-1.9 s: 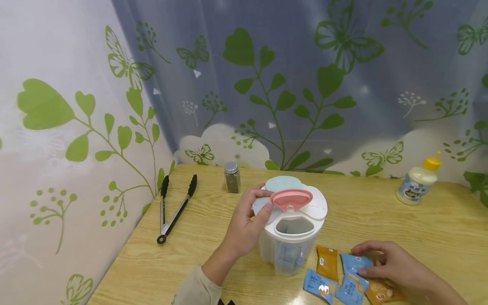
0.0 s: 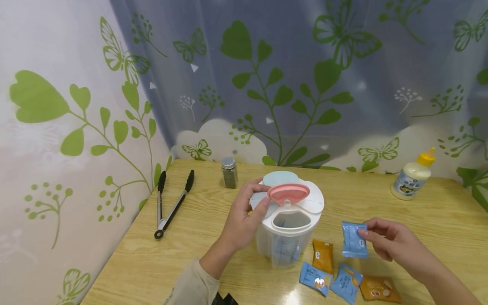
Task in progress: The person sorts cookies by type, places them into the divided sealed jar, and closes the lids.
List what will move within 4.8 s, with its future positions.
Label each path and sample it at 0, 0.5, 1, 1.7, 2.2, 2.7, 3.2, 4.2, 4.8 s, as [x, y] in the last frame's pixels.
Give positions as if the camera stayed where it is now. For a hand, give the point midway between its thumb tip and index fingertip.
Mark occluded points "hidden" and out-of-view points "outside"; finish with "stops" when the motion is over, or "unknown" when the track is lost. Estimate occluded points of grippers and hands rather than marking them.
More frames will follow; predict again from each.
blue cookie packet: [355, 240] [353, 238] [344, 227] [305, 201] [299, 213] hidden hidden hidden hidden
right hand: [356, 230] [355, 226] [348, 214] [322, 196] [312, 206] [318, 209] [328, 222] [311, 270] [307, 267]

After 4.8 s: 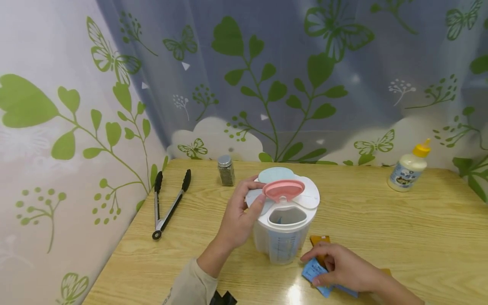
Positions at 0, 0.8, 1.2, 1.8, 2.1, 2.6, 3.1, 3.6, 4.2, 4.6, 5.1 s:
blue cookie packet: [316, 276] [311, 269] [315, 268] [318, 244] [302, 220] [283, 217] hidden hidden hidden hidden hidden
blue cookie packet: [347, 290] [347, 290] [347, 290] [347, 290] [347, 290] [347, 290] [347, 290] [347, 290] [347, 290] [340, 275] [342, 274]
right hand: [305, 263] [306, 255] [312, 250] [320, 224] [310, 203] [295, 198] [299, 204] [327, 213] [337, 245] [338, 260] [337, 263]

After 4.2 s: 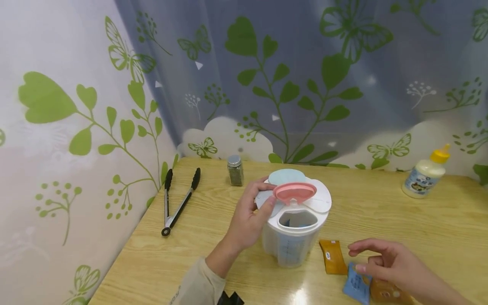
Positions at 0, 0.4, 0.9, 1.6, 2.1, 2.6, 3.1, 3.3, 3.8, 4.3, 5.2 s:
blue cookie packet: [358, 283] [357, 283] [357, 283] [357, 276] [355, 268] [348, 256] [339, 237] [333, 229] [315, 205] [301, 210] [300, 224]
right hand: [349, 250] [349, 265] [348, 269] [347, 256] [348, 251] [347, 237] [342, 222] [338, 213] [322, 193] [309, 201] [315, 199]

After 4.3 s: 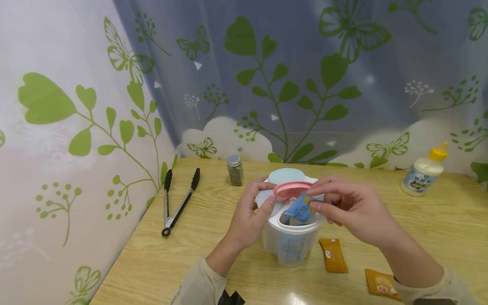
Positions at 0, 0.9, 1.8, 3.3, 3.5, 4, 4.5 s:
blue cookie packet: [301, 209] [300, 222] hidden hidden hidden hidden hidden
left hand: [274, 191] [273, 191] [279, 194] [277, 192] [269, 186] [271, 188] [284, 205]
right hand: [309, 200] [315, 198] [311, 194] [317, 192] [325, 196] [314, 201] [311, 203]

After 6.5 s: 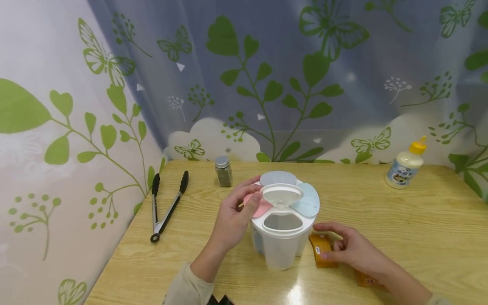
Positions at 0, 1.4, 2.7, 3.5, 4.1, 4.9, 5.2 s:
orange cookie packet: [323, 251] [327, 244] [318, 206] [288, 213] hidden hidden hidden
right hand: [314, 236] [319, 228] [317, 193] [291, 208] [306, 206] [342, 225] [348, 235]

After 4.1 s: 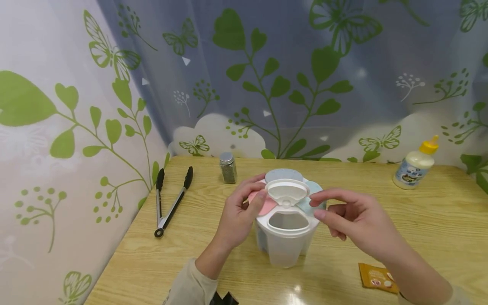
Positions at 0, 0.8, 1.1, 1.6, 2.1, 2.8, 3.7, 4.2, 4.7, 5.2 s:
orange cookie packet: [379, 278] [379, 278] [379, 278] [379, 278] [378, 277] [378, 273] [368, 259] [360, 247] [346, 234] [321, 207]
right hand: [312, 206] [349, 225] [355, 235] [359, 252] [363, 260] [364, 258] [359, 243] [354, 230] [343, 219] [325, 197]

